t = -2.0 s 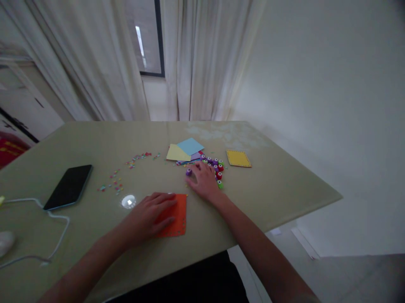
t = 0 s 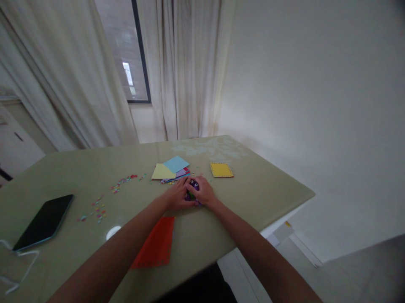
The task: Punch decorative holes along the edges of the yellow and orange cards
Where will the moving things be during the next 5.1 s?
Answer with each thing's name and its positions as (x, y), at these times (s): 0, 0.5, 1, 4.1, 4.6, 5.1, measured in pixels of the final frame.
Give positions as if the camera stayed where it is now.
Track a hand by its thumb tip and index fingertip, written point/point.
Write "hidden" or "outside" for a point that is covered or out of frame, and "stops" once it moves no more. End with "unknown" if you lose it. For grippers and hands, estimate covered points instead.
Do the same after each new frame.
bunch of colorful craft punches: (192, 190) (169, 194) (137, 193) (130, 190) stops
left hand: (197, 205)/(197, 182) (175, 208)/(175, 183) (146, 203)/(145, 182) unknown
right hand: (185, 185)/(188, 180) (161, 190)/(165, 185) (127, 192)/(133, 185) unknown

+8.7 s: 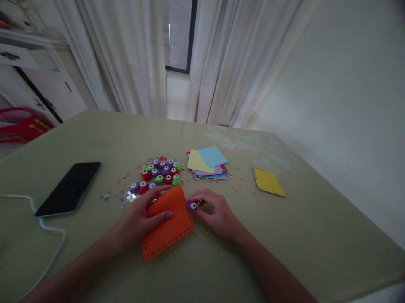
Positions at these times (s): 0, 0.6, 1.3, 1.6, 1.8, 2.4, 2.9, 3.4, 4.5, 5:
orange card: (167, 221) (167, 217) (170, 213) stops
left hand: (172, 209)/(171, 188) (171, 217)/(173, 201) (173, 224)/(179, 204) (172, 223)/(178, 204) (172, 223)/(178, 204) (172, 224)/(177, 204) (172, 223)/(178, 204) (172, 224)/(177, 204) (174, 225)/(178, 205) (174, 226)/(178, 207)
right hand: (193, 209)/(187, 202) (189, 212)/(185, 206) (191, 210)/(188, 203) (191, 211)/(188, 205) (192, 212)/(187, 206) (191, 213)/(187, 206) (191, 211)/(187, 206) (191, 212)/(187, 206) (187, 208)/(192, 201) (185, 209)/(194, 205)

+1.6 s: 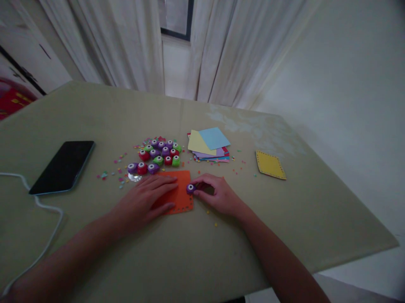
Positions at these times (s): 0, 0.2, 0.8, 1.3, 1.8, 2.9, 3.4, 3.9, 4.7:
purple craft punch: (190, 189) (190, 189) (191, 190) (190, 189) (190, 190) (190, 190) (190, 189) (190, 190) (224, 177)
right hand: (192, 192)/(189, 186) (193, 193)/(188, 187) (192, 194)/(188, 188) (192, 192)/(188, 187) (192, 193)/(188, 187) (188, 189)/(192, 182) (185, 190)/(195, 186) (182, 195)/(196, 186) (176, 163)/(178, 156)

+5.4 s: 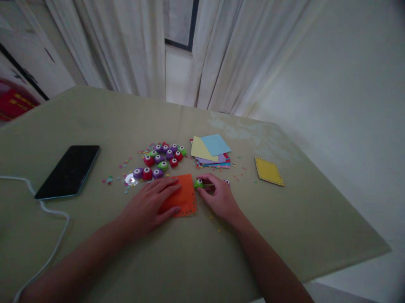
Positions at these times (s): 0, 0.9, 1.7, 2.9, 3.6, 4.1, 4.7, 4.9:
green craft punch: (199, 183) (197, 186) (196, 190) (192, 191) stops
right hand: (198, 188)/(196, 180) (197, 191)/(194, 181) (196, 195)/(193, 186) (194, 195)/(189, 187) (196, 189)/(196, 183) (189, 190)/(193, 187) (189, 190)/(197, 190) (189, 191)/(197, 192)

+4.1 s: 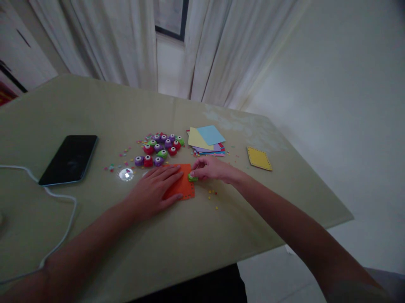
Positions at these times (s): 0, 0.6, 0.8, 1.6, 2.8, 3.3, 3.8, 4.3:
green craft punch: (192, 178) (191, 178) (191, 178) (203, 180) (232, 175) stops
red craft punch: (172, 151) (172, 151) (172, 151) (172, 151) (206, 167) (202, 170) (194, 172) (194, 170)
right hand: (189, 174)/(192, 172) (189, 175)/(197, 175) (189, 176)/(196, 176) (203, 175)/(206, 172) (196, 166)/(201, 163) (199, 175)/(197, 167) (195, 176)/(194, 170) (194, 176)/(195, 171)

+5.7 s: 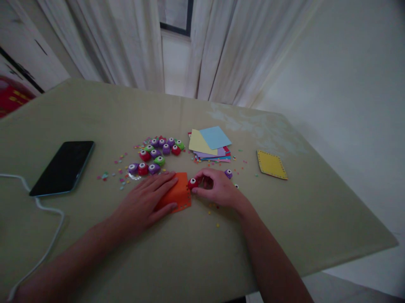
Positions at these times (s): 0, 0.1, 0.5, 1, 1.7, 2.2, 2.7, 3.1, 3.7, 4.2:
red craft punch: (193, 183) (193, 185) (191, 187) (188, 184) (189, 185) (189, 185) (188, 186) (188, 187) (189, 187) (215, 183)
right hand: (192, 191)/(193, 184) (192, 191)/(193, 184) (192, 194)/(192, 186) (192, 189)/(188, 181) (192, 190)/(189, 182) (192, 184)/(193, 179) (183, 186)/(194, 183) (181, 189)/(199, 184) (185, 186)/(198, 184) (192, 167)/(190, 163)

